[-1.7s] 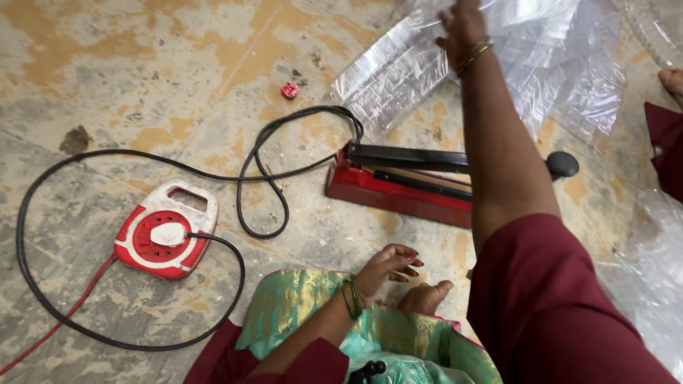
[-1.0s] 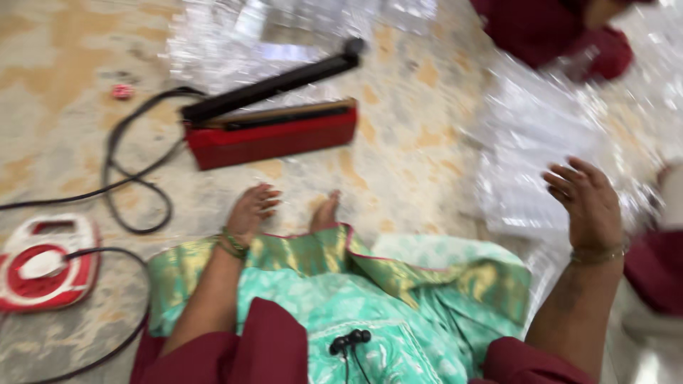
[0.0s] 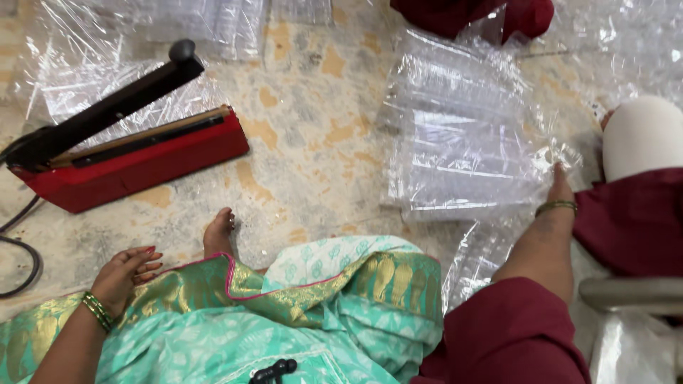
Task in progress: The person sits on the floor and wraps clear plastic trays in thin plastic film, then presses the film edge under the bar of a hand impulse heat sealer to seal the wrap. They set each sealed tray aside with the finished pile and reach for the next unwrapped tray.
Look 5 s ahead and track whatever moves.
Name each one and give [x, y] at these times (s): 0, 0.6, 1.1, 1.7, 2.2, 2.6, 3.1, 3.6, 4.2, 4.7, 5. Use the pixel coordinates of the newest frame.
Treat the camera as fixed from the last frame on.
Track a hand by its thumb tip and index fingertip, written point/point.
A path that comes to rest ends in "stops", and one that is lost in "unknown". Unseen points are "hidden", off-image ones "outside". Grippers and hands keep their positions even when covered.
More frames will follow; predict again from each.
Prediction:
clear trays in plastic film: [470, 165] [475, 137] [311, 182] [153, 240] [165, 267] [181, 255] [241, 221] [294, 170] [289, 152] [222, 203] [212, 201]
left hand: [149, 247]/[156, 245] [161, 239]/[166, 235] [144, 251]/[145, 234] [228, 281]/[212, 212] [173, 208]/[157, 140] [129, 182]/[120, 178] [236, 220]/[216, 179] [231, 112]/[252, 111] [253, 32]/[247, 38] [140, 100]/[131, 115] [131, 111]/[123, 114]
right hand: [538, 200]/[552, 182] [569, 66]/[582, 77] [349, 85]/[365, 95] [228, 250]/[245, 244] [233, 289]/[246, 283] [271, 228]/[284, 217] [319, 173]/[327, 165] [310, 213]/[306, 198] [336, 159]/[334, 157] [266, 192]/[266, 197] [260, 193]/[262, 202]

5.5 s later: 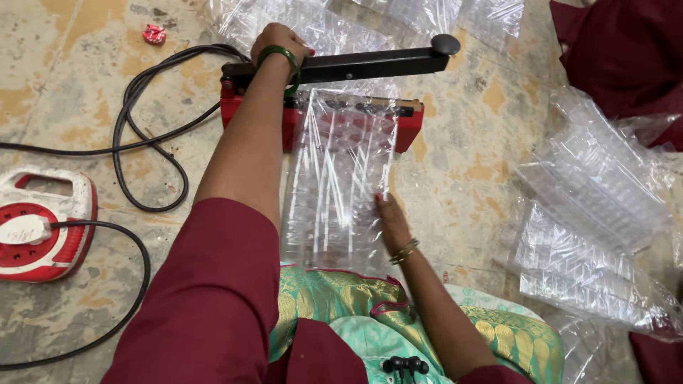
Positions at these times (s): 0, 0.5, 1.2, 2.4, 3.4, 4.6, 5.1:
red and black heat sealer: [320, 96] [320, 96] [323, 107] [317, 108] [306, 105] stops
clear trays in plastic film: [339, 176] [352, 186] [351, 191] [351, 191] [348, 192] [490, 89] [490, 89]
left hand: [314, 51]/[305, 47] [309, 59]/[304, 58] [301, 66]/[296, 68] [299, 67]/[294, 73] [304, 61]/[288, 41] [325, 283]/[336, 267] [311, 269]/[320, 258]
right hand: [381, 195]/[377, 203] [413, 184]/[404, 177] [418, 57]/[412, 83] [418, 55]/[415, 82] [382, 240]/[374, 238] [455, 163]/[449, 157] [587, 357]/[573, 367]

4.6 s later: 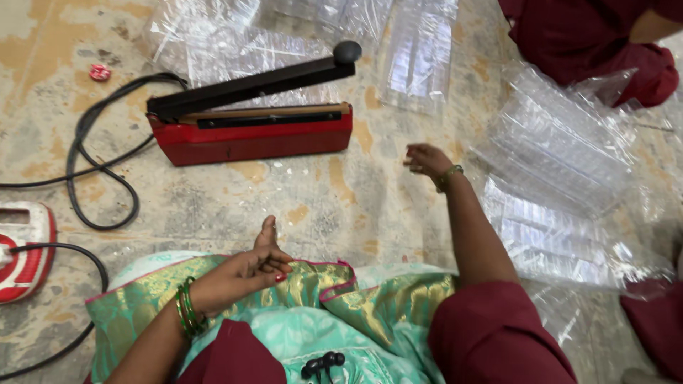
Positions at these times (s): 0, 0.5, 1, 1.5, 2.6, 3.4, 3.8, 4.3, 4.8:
clear trays in plastic film: [555, 309] [555, 309] [530, 340] [510, 329] [571, 351] [366, 236] [372, 246] [376, 262] [367, 242]
left hand: [276, 279]/[290, 263] [262, 267]/[274, 256] [229, 248]/[243, 237] [232, 248]/[246, 237] [250, 246]/[259, 233] [349, 224]/[342, 184] [337, 219]/[346, 210] [322, 227]/[339, 223] [320, 205]/[326, 201]
right hand: [413, 151]/[409, 146] [580, 331]/[570, 344] [509, 367]/outside [508, 377]/outside outside [430, 217]/[443, 222] [412, 260]/[436, 255] [420, 272]/[445, 271] [461, 258]/[496, 224]

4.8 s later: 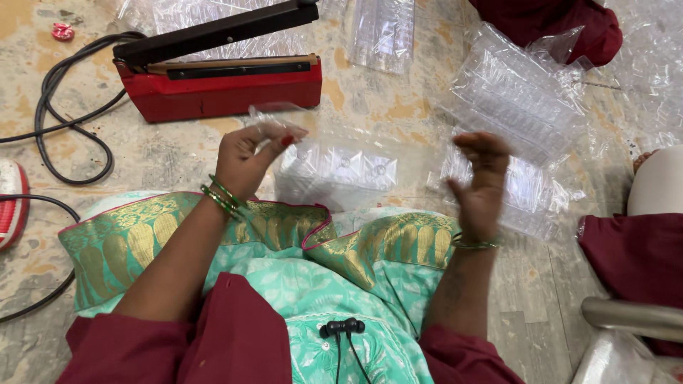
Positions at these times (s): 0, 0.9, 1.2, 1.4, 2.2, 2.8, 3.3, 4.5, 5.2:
red and black heat sealer: [221, 75] [221, 75] [221, 75] [221, 75] [221, 75] [253, 91] [246, 88] [233, 79] [223, 74]
clear trays in plastic film: [336, 171] [366, 123] [348, 138] [317, 147] [278, 148] stops
left hand: [290, 140]/[296, 137] outside [324, 17]/[307, 18] [277, 32]/[259, 36] [219, 40]/[209, 46] [222, 50]/[216, 54] [216, 51]/[213, 54] [214, 49]/[208, 53] [225, 44]/[178, 19]
right hand: [423, 182]/[452, 150] [388, 164]/[388, 163] [375, 162]/[374, 163] [354, 161]/[348, 165] [364, 91]/[357, 90] [326, 8]/[334, 48] [320, 12]/[330, 50] [323, 0]/[325, 40] [322, 185]/[319, 177]

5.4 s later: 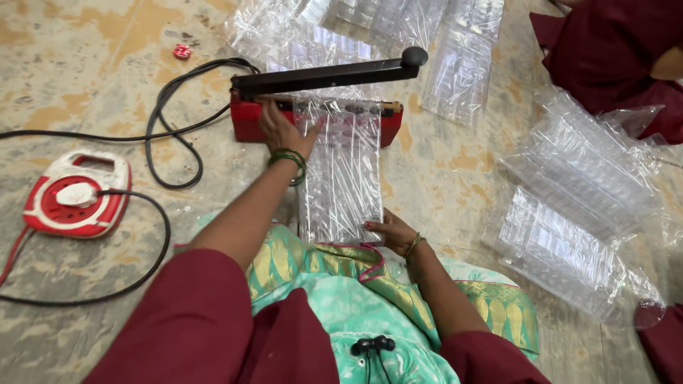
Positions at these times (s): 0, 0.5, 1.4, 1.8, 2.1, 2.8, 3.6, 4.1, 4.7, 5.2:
clear trays in plastic film: [341, 176] [384, 164] [487, 67] [482, 81] stops
clear trays in plastic film: [560, 247] [560, 247] [560, 247] [560, 247] [560, 247] [557, 274] [548, 317] [528, 312] stops
clear trays in plastic film: hidden hidden hidden hidden hidden [581, 298] [589, 319] stops
left hand: [319, 125]/[273, 104] [347, 169]/[333, 143] [349, 236]/[340, 212] [335, 240]/[332, 213] [317, 232]/[314, 208] [305, 223]/[302, 199] [293, 214]/[290, 191] [289, 213]/[284, 190] [286, 214]/[280, 192] [291, 212]/[288, 190]
right hand: [366, 226]/[364, 209] [386, 240]/[396, 204] [479, 112]/[490, 111] [464, 97]/[501, 70] [478, 211]/[503, 184] [471, 257]/[472, 230] [586, 322]/[636, 345] [573, 281]/[613, 297] [567, 269]/[583, 268] [566, 282]/[575, 280]

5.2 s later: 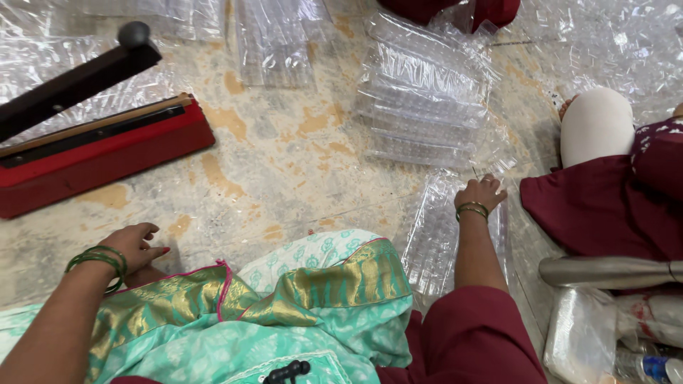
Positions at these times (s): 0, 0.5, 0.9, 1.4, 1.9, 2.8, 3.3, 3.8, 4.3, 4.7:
clear trays in plastic film: [448, 229] [469, 247] [541, 273] [529, 166] [237, 197] [244, 215] [263, 212] [293, 193] [283, 134] [280, 153]
left hand: [165, 251]/[155, 228] [175, 244]/[163, 222] [180, 241]/[168, 218] [188, 227]/[176, 205] [198, 220]/[166, 159] [176, 199]/[165, 177] [217, 203]/[214, 185] [287, 164]/[273, 157] outside [223, 5]/[211, 10]
right hand: [465, 192]/[472, 187] [483, 204]/[487, 205] [623, 255]/[612, 261] [667, 145]/[669, 161] [293, 138]/[320, 164] [324, 209]/[347, 197] [348, 204]/[370, 175] [289, 233]/[297, 200] [313, 202]/[316, 180] [314, 193]/[314, 184]

